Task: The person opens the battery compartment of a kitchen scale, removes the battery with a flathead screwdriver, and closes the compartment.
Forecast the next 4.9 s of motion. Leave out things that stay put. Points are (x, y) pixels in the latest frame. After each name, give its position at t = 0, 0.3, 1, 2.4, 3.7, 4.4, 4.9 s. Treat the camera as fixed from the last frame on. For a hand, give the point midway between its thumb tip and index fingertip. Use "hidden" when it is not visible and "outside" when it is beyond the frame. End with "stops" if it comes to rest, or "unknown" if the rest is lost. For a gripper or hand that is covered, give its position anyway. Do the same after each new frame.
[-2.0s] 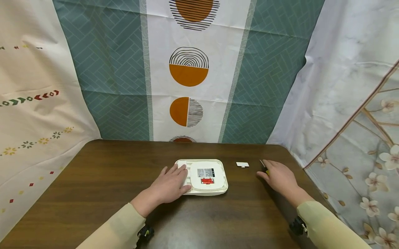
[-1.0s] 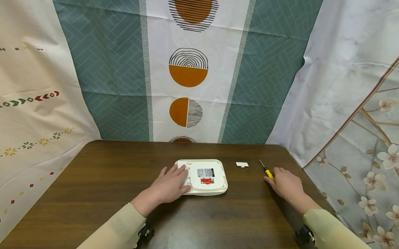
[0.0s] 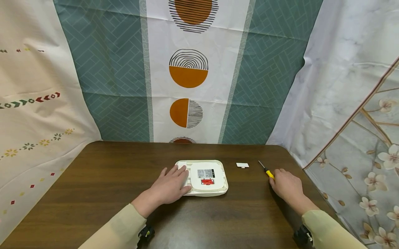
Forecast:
yellow-handled screwdriver: (268, 172) (268, 170) (267, 164) (246, 162) (229, 173) stops
right hand: (273, 180) (275, 178) (273, 168) (251, 164) (234, 172) (229, 170) (230, 171)

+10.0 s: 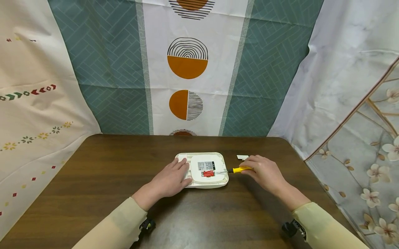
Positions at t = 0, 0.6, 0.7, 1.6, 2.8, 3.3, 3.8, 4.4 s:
yellow-handled screwdriver: (234, 170) (235, 172) (235, 172) (234, 169) (246, 158) (257, 157) (264, 159) (264, 163)
right hand: (239, 171) (240, 173) (240, 173) (239, 172) (249, 164) (259, 161) (266, 163) (267, 167)

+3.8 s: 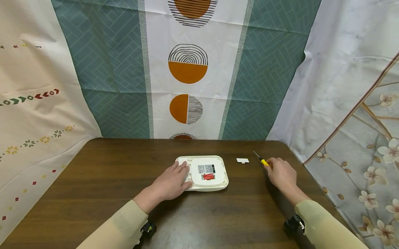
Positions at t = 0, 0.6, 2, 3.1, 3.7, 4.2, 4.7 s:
right hand: (265, 166) (266, 170) (259, 164) (232, 161) (219, 165) (212, 174) (210, 179)

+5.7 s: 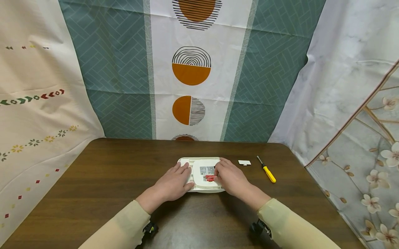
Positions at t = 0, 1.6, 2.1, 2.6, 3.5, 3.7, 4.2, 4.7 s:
red battery: (211, 176) (240, 168) (245, 170) (245, 172) stops
right hand: (215, 179) (244, 173) (249, 174) (250, 175) (249, 176) (248, 176) (242, 168) (232, 165)

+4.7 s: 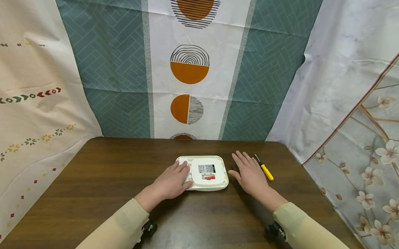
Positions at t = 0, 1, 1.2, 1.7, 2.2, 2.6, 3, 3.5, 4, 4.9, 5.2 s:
red battery: (209, 178) (209, 178) (209, 178) (209, 178) (208, 177) (210, 177) (213, 172) (223, 167) (234, 165) (249, 167) (251, 168)
right hand: (230, 164) (212, 176) (211, 178) (211, 180) (212, 180) (212, 179) (215, 176) (226, 171) (239, 169) (254, 170) (255, 172)

